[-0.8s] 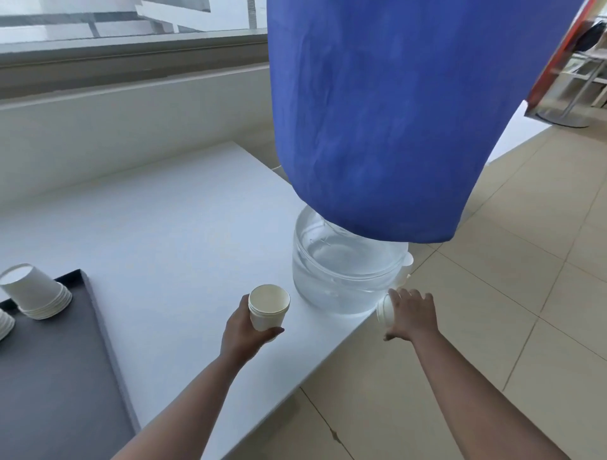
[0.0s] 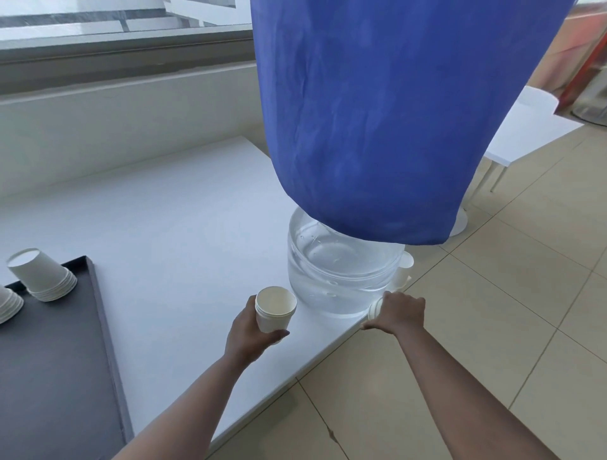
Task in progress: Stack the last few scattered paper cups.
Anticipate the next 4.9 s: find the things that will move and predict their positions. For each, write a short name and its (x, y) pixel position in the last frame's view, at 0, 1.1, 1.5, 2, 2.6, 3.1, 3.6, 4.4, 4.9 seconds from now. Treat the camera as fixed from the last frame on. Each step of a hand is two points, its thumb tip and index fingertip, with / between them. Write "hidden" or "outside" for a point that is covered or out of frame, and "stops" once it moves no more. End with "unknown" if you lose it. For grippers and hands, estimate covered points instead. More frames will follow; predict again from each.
stack of white paper cups: (275, 309) (281, 320) (283, 333) (276, 326) (268, 310) (277, 307) (279, 305) (277, 309) (244, 315)
short stack of white paper cups: (377, 309) (413, 329) (295, 295) (279, 302) hidden hidden hidden hidden hidden
single white paper cup: (403, 268) (403, 268) (403, 268) (403, 268) (403, 268) (403, 268) (396, 279) (426, 312) (298, 284)
left hand: (285, 332)/(268, 302) (290, 345)/(281, 307) (290, 356)/(286, 312) (286, 343)/(280, 297) (282, 336)/(268, 298) (294, 330)/(275, 299) (297, 328)/(276, 298) (292, 333)/(275, 297) (256, 342)/(245, 301)
right hand: (360, 324)/(387, 305) (379, 301)/(384, 315) (287, 283)/(292, 260) (264, 310)/(281, 278) (372, 294)/(373, 287) (404, 279)/(412, 259) (391, 285)/(399, 260) (412, 304)/(437, 304) (293, 277)/(308, 284)

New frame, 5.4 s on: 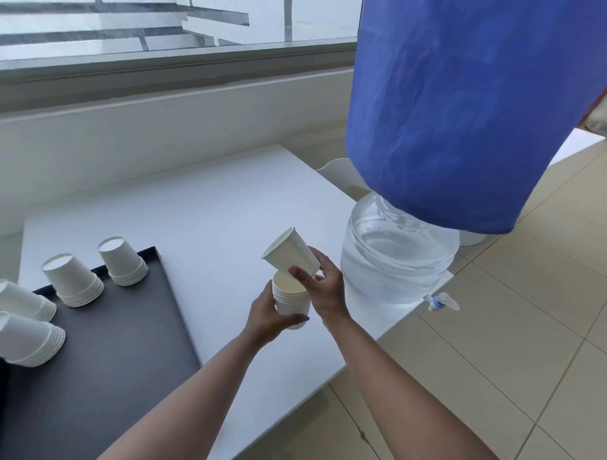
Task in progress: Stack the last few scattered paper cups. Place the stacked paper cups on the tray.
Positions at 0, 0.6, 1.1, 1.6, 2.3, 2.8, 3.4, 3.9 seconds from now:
stack of white paper cups: (291, 297) (256, 302) (229, 288) (206, 272) (155, 305) (115, 299) (84, 309) (74, 306)
single white paper cup: (292, 254) (249, 269) (224, 255) (202, 258) hidden hidden hidden hidden
left hand: (306, 317)/(290, 278) (268, 320)/(257, 287) (243, 301)/(227, 272) (223, 290)/(201, 262) (176, 325)/(146, 309) (115, 370)/(75, 355) (115, 366)/(76, 351) (117, 371)/(83, 348)
right hand: (287, 268)/(297, 253) (237, 286)/(265, 233) (221, 263)/(227, 235) (197, 264)/(197, 241) (150, 288)/(155, 296) (120, 329)/(112, 263) (113, 306)/(74, 299) (99, 293)/(53, 288)

